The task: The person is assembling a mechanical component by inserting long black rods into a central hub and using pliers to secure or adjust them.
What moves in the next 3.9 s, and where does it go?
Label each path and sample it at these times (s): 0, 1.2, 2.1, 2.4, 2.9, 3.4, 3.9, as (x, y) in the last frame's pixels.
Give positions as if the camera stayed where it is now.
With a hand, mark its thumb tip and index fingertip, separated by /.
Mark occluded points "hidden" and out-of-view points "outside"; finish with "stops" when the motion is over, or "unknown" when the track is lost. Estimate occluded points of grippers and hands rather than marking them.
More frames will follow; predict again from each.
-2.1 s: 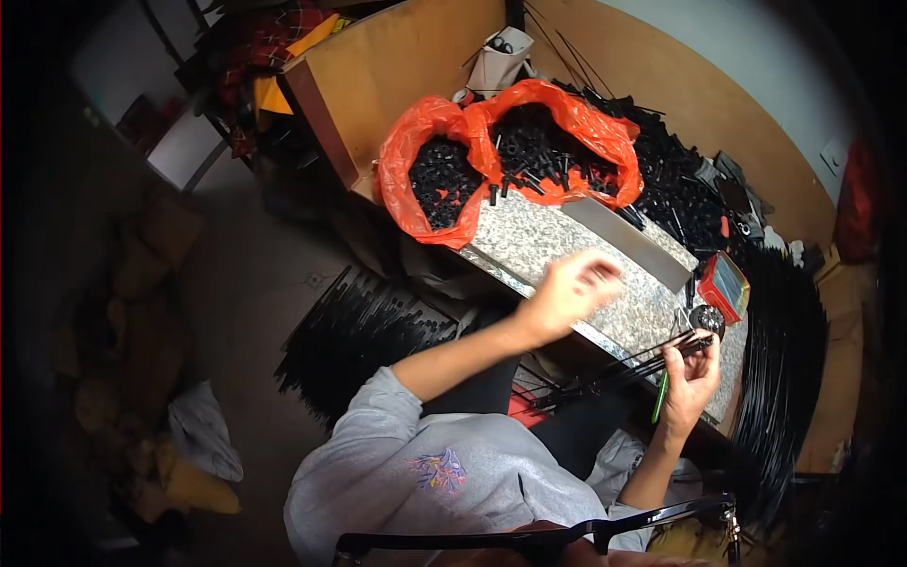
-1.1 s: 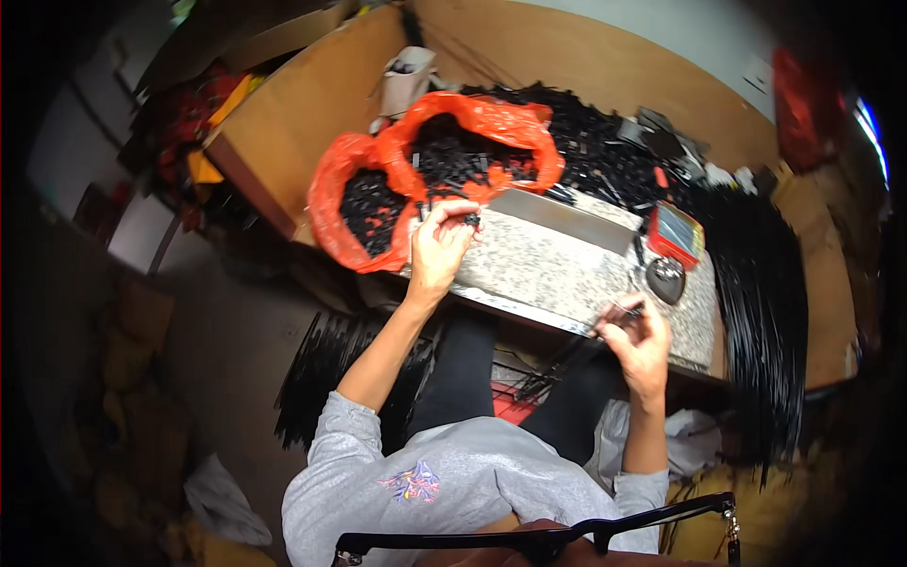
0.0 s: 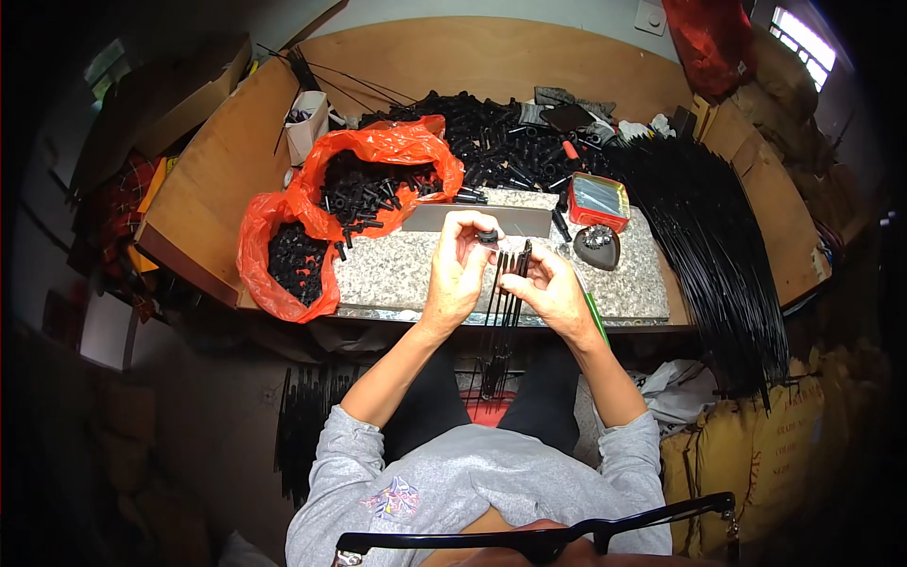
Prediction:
bundle of black umbrella ribs: (503, 320) (500, 330) (497, 335) (498, 323) (485, 322) (485, 341) (472, 353)
black plastic hub: (486, 237) (503, 260) (508, 261) (502, 267) (481, 285) (479, 305) (469, 312)
left hand: (491, 243)/(489, 225) (498, 274)/(501, 245) (514, 284)/(512, 244) (512, 284)/(511, 255) (493, 298)/(496, 279) (490, 321)/(498, 305) (475, 323)/(482, 317)
right hand: (501, 281)/(501, 251) (501, 293)/(492, 262) (500, 292)/(511, 273) (508, 301)/(510, 285) (490, 309)/(493, 296) (490, 317)/(495, 301) (488, 328)/(497, 307)

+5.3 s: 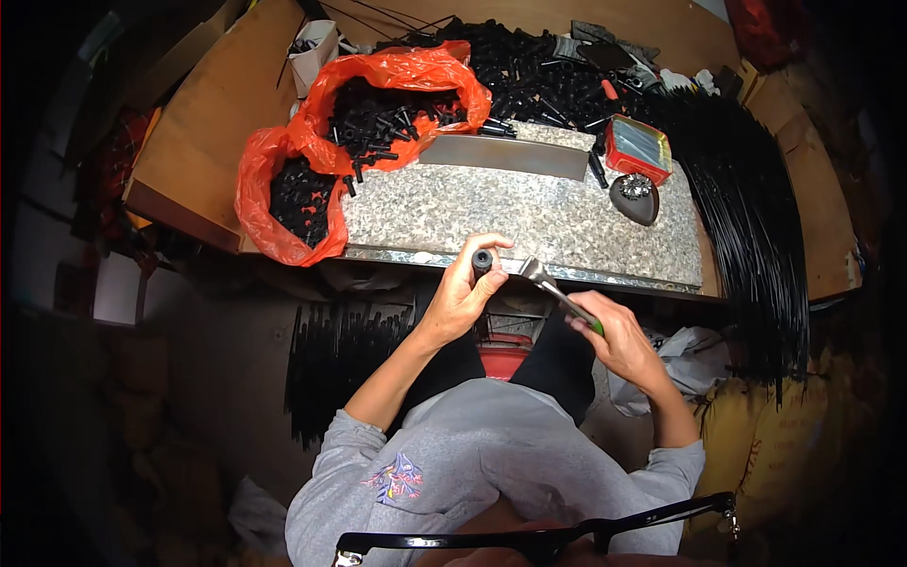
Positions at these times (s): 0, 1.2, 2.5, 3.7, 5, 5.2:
black plastic hub: (482, 261) (485, 270) (489, 272) (497, 294) (498, 273) (496, 275)
green-handled pliers: (563, 296) (556, 292) (551, 339) (546, 319) (651, 161) (648, 160)
left hand: (508, 272)/(507, 247) (503, 280)/(508, 267) (476, 268)/(516, 268) (498, 294)/(516, 290) (505, 279)/(514, 255) (504, 281)/(513, 258)
right hand: (573, 329)/(572, 311) (594, 296)/(591, 279) (572, 345)/(566, 352) (559, 327)/(570, 324) (638, 183)/(643, 179) (640, 184)/(646, 183)

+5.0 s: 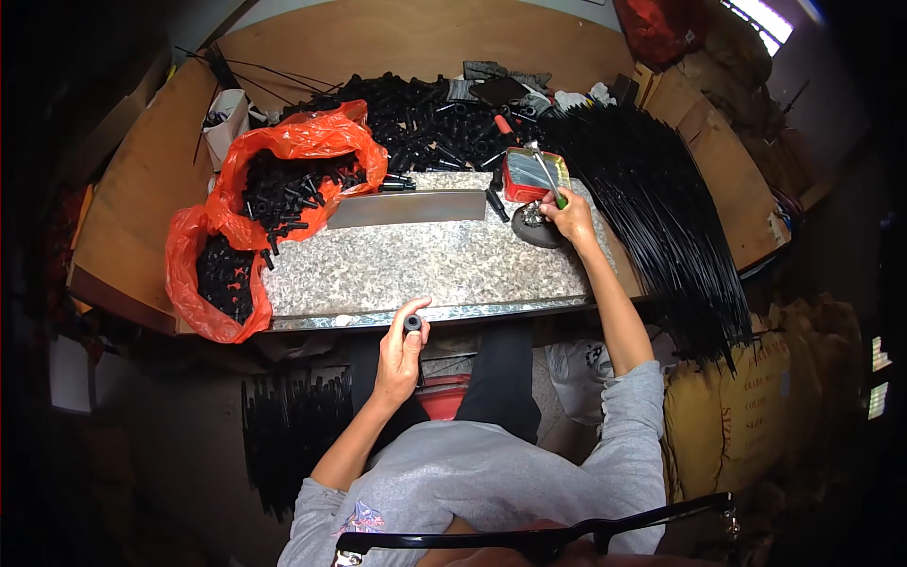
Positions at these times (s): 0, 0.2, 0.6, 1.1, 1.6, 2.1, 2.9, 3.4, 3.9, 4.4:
black plastic hub: (412, 323) (411, 325) (412, 318) (406, 312) (399, 317) (398, 319) (361, 322) (367, 325) (371, 332) (380, 344)
green-handled pliers: (551, 184) (548, 184) (555, 219) (467, 286) (458, 293) (456, 296) (441, 319) (441, 325) (440, 347) (468, 365)
left hand: (420, 328)/(426, 303) (419, 330)/(426, 306) (419, 324)/(427, 300) (399, 314)/(422, 286) (388, 317)/(416, 290) (386, 321)/(416, 295) (347, 323)/(387, 300) (352, 328)/(392, 306) (359, 333)/(395, 323) (404, 348)/(398, 330)
right hand: (542, 208)/(547, 203) (544, 208)/(549, 206) (532, 222)/(531, 222) (429, 310)/(440, 297) (418, 313)/(433, 301) (417, 317)/(432, 304) (470, 331)/(469, 308) (470, 331)/(469, 310) (457, 359)/(468, 345) (458, 380)/(480, 385)

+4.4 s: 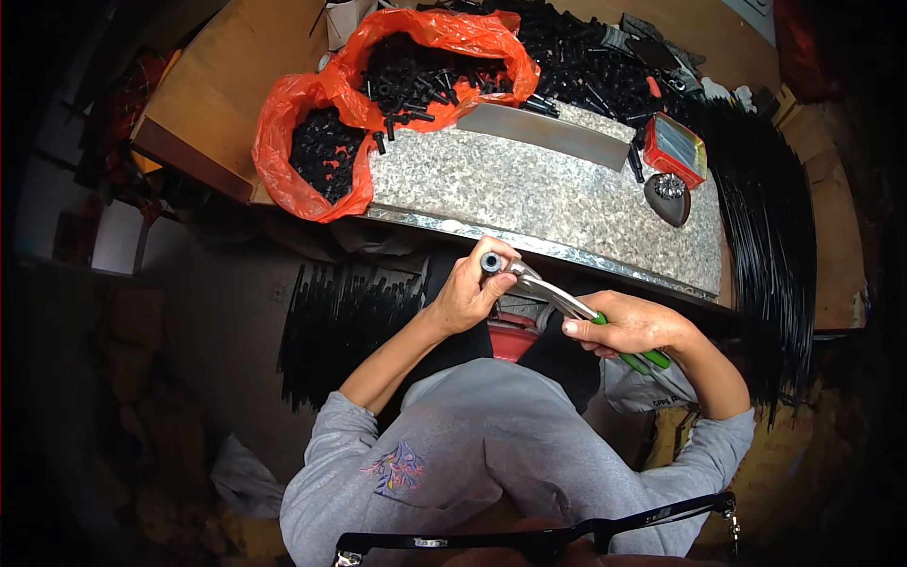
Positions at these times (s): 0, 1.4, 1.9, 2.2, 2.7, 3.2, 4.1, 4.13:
green-handled pliers: (584, 315) (646, 241) stops
bundle of black umbrella ribs: hidden hidden hidden (749, 240) (779, 211) (823, 199) (703, 98) (696, 105)
left hand: (518, 276)/(513, 255) (374, 282)/(365, 264) (526, 229)/(537, 230) (518, 206)/(528, 210) (518, 209)/(528, 210) (517, 209)/(527, 210) (558, 111)/(570, 93) (575, 109)/(588, 83)
right hand: (562, 327)/(576, 339) (686, 259)/(700, 238) (733, 246)/(746, 241) (738, 235)/(747, 233) (790, 222)/(786, 237) (823, 223)/(819, 239) (780, 219)/(769, 230) (759, 224)/(750, 233)

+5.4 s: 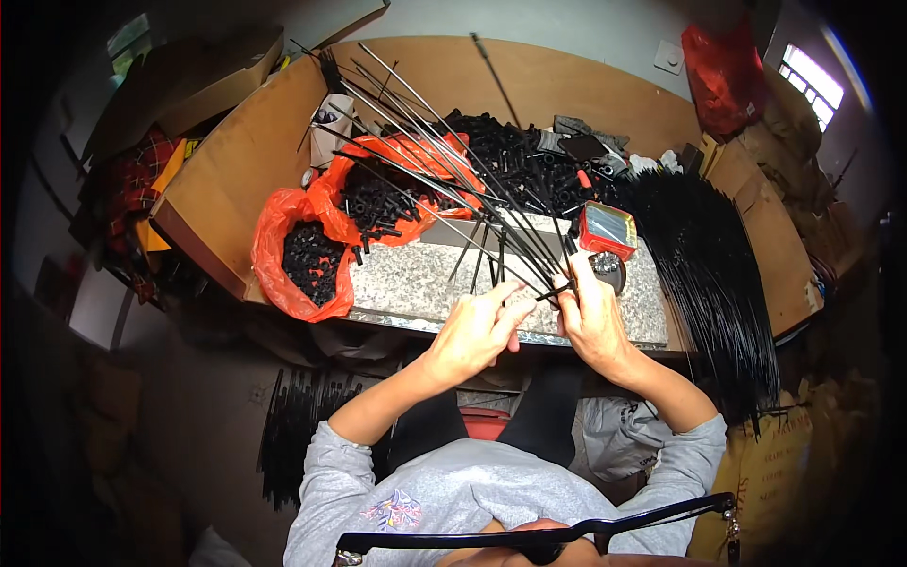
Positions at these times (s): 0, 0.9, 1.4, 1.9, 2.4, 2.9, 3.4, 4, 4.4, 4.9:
bundle of black umbrella ribs: (503, 234) (440, 232) (355, 237) (477, 246) (465, 253) (479, 253) (493, 257) (554, 271) (544, 211) (522, 282)
left hand: (529, 307)/(521, 304) (458, 229)/(469, 242) (356, 206)/(373, 216) (471, 218)/(488, 232) (470, 218)/(473, 202) (443, 195)/(469, 201) (465, 178)/(466, 170) (546, 219)/(597, 251) (462, 182)/(486, 178) (530, 333)/(551, 311)
right hand: (561, 290)/(564, 280) (617, 214)/(617, 223) (669, 198)/(676, 210) (511, 252)/(509, 245) (499, 268)/(514, 247) (504, 281)/(495, 268) (535, 324)/(526, 304) (560, 282)/(528, 287) (537, 165)/(521, 162) (527, 345)/(523, 323)

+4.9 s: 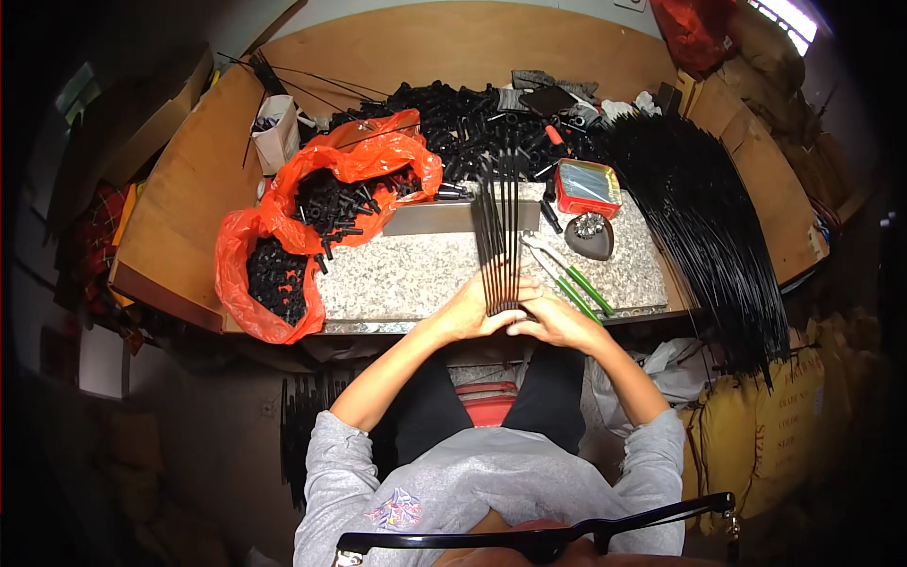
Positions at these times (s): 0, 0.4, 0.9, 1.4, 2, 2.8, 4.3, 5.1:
green-handled pliers: (568, 278) (568, 278) (568, 278) (568, 278) (568, 278) (568, 278) (547, 256) (566, 282)
bundle of black umbrella ribs: (500, 262) (487, 275) stops
single black umbrella rib: hidden hidden hidden (673, 195) (497, 262) hidden hidden hidden
left hand: (517, 317)/(536, 291) (506, 328)/(511, 281) (505, 341)/(508, 281) (507, 338)/(506, 283) (493, 347)/(488, 309) (487, 347)/(480, 306) (501, 344)/(511, 283) (495, 340)/(506, 281)
right hand: (516, 329)/(508, 306) (518, 339)/(522, 327) (523, 326)/(526, 323) (669, 217)/(676, 206) (492, 251)/(502, 228) (482, 256)/(488, 242) (556, 269)/(561, 252) (584, 184)/(586, 179)

